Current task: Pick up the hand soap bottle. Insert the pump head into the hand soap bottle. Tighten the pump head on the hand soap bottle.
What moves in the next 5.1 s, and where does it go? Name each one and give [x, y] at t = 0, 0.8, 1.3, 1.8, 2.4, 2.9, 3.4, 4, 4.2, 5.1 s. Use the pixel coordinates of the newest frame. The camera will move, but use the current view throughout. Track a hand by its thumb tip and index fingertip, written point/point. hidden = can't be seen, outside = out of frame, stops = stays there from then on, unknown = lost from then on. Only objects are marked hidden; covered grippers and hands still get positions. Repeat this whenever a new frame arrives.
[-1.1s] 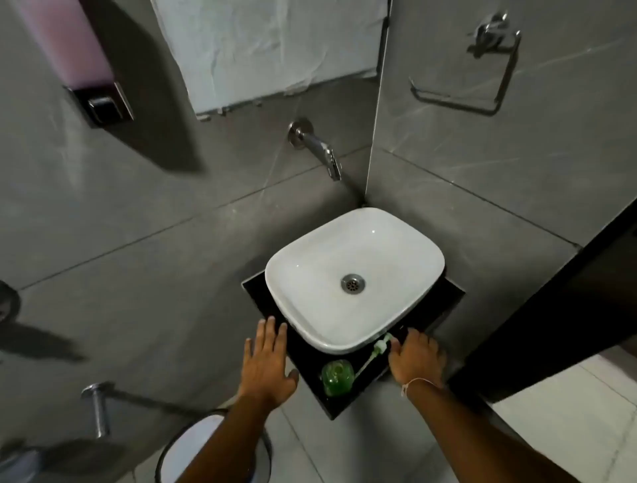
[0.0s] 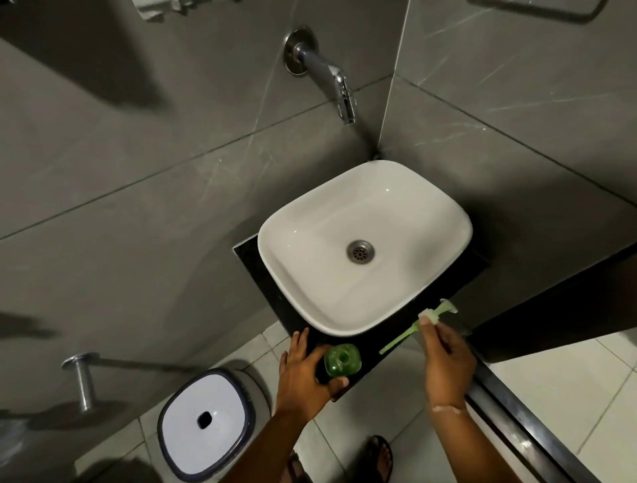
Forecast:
pale green pump head with tube: [426, 320] [347, 353] [347, 356] [346, 356] [344, 357] [344, 354] [345, 353] [346, 357] [343, 357] [342, 353]
right hand: [422, 318]/[419, 326] [340, 373]/[351, 351] [332, 363]/[347, 359] [339, 373]/[352, 373] [331, 367]/[351, 362] [323, 366]/[351, 362] [326, 369]/[346, 348] [336, 368]/[347, 361] [328, 367]/[350, 362] [325, 371]/[347, 352]

